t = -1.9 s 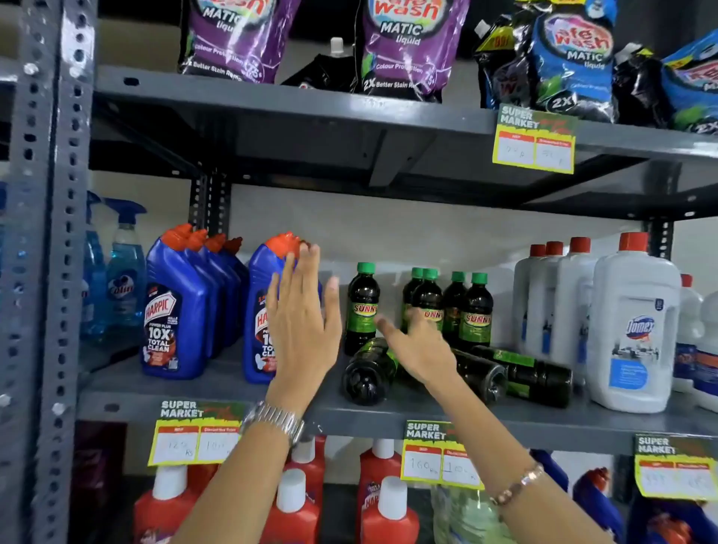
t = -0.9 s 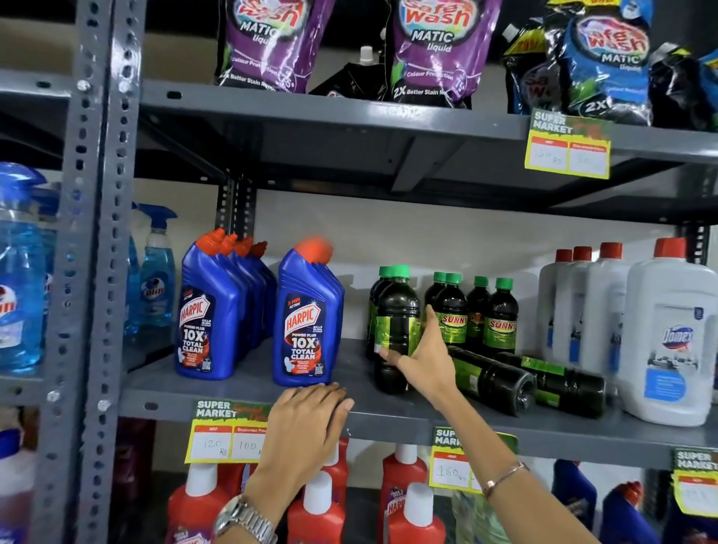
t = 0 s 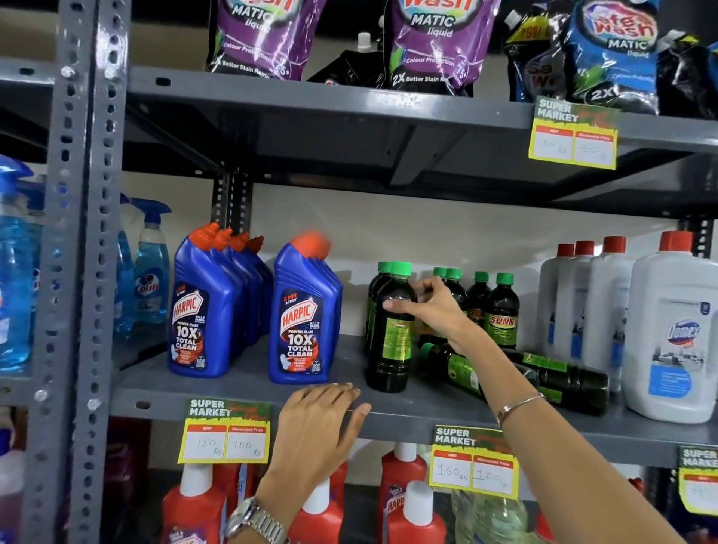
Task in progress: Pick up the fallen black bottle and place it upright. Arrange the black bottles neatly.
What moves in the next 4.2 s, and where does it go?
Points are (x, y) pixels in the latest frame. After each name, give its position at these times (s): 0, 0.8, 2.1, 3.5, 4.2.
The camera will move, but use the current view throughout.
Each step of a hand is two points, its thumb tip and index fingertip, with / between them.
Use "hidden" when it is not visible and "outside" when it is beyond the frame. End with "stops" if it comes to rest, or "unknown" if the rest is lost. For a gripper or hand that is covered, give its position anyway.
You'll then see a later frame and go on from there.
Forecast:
black Sunny bottle with green cap: (462, 370) (462, 370) (462, 370) (485, 374) (485, 340)
left hand: (365, 397)/(357, 401) (365, 400)/(357, 401) (363, 399)/(357, 399) (454, 415)/(444, 407) (454, 413)/(441, 407)
right hand: (385, 304)/(410, 287) (398, 299)/(399, 287) (399, 304)/(405, 281) (466, 354)/(484, 342) (482, 319)/(512, 297)

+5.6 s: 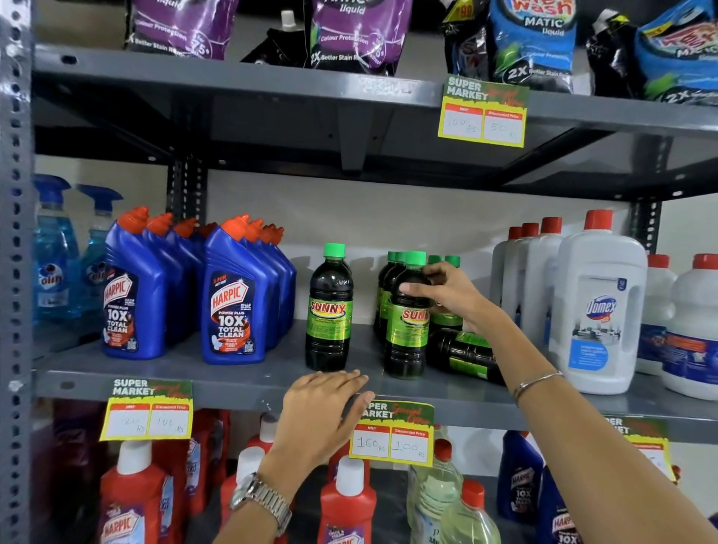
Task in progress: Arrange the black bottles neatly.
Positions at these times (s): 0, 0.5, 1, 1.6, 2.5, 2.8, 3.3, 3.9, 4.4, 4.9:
black Sunny bottle with green cap: (469, 356) (469, 356) (469, 356) (469, 356) (480, 335) (505, 312) (498, 321) (492, 323) (487, 324) (486, 324)
left hand: (369, 387)/(367, 384) (369, 387)/(367, 383) (370, 389)/(367, 385) (371, 392)/(366, 386) (439, 400)/(436, 388) (448, 395)/(446, 385) (449, 410)/(445, 398) stops
right hand: (402, 285)/(418, 271) (408, 291)/(414, 274) (408, 289)/(414, 271) (421, 283)/(430, 269) (455, 335)/(477, 309) (475, 309)/(510, 294) (479, 320)/(504, 296) (488, 328)/(499, 311) (480, 333)/(491, 309) (475, 356)/(489, 320)

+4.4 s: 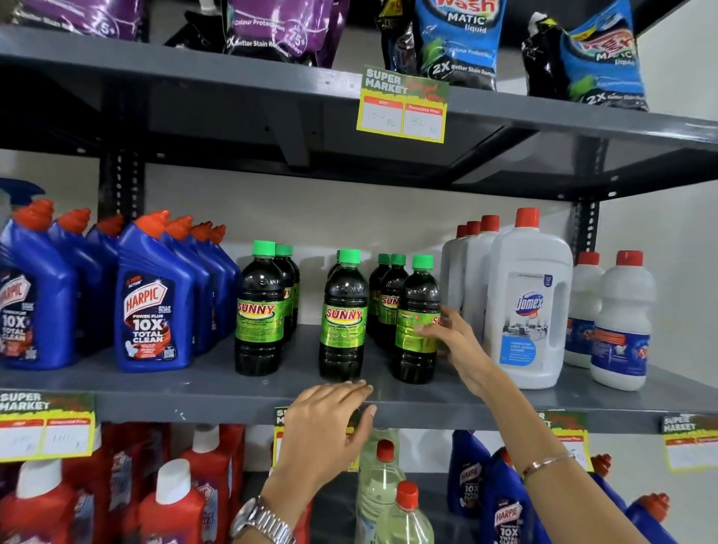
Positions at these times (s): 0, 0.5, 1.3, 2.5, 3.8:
left hand: (375, 412)/(374, 400) (375, 410)/(375, 399) (376, 409)/(376, 396) (366, 370)/(341, 330) (274, 368)/(252, 325)
right hand: (413, 331)/(428, 307) (407, 355)/(426, 318) (400, 362)/(420, 330) (402, 374)/(416, 340) (333, 366)/(355, 341)

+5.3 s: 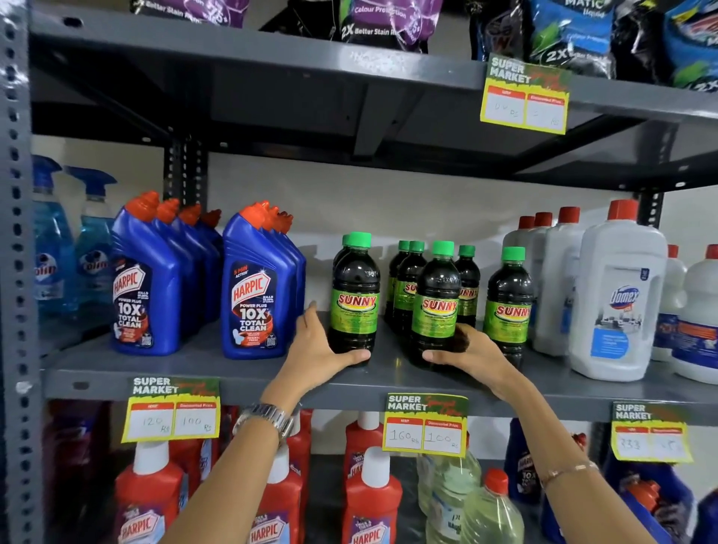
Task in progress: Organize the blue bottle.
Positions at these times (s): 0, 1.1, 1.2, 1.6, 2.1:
blue Harpic bottle: (258, 286) (254, 287) (254, 287) (256, 287) (316, 295)
left hand: (368, 351)/(315, 300) (174, 335)/(114, 303) (175, 336)/(116, 304) (179, 323)/(101, 294) (441, 307)/(429, 270)
right hand: (422, 356)/(436, 331) (255, 337)/(287, 318) (257, 336)/(287, 318) (256, 336)/(290, 319) (522, 354)/(529, 335)

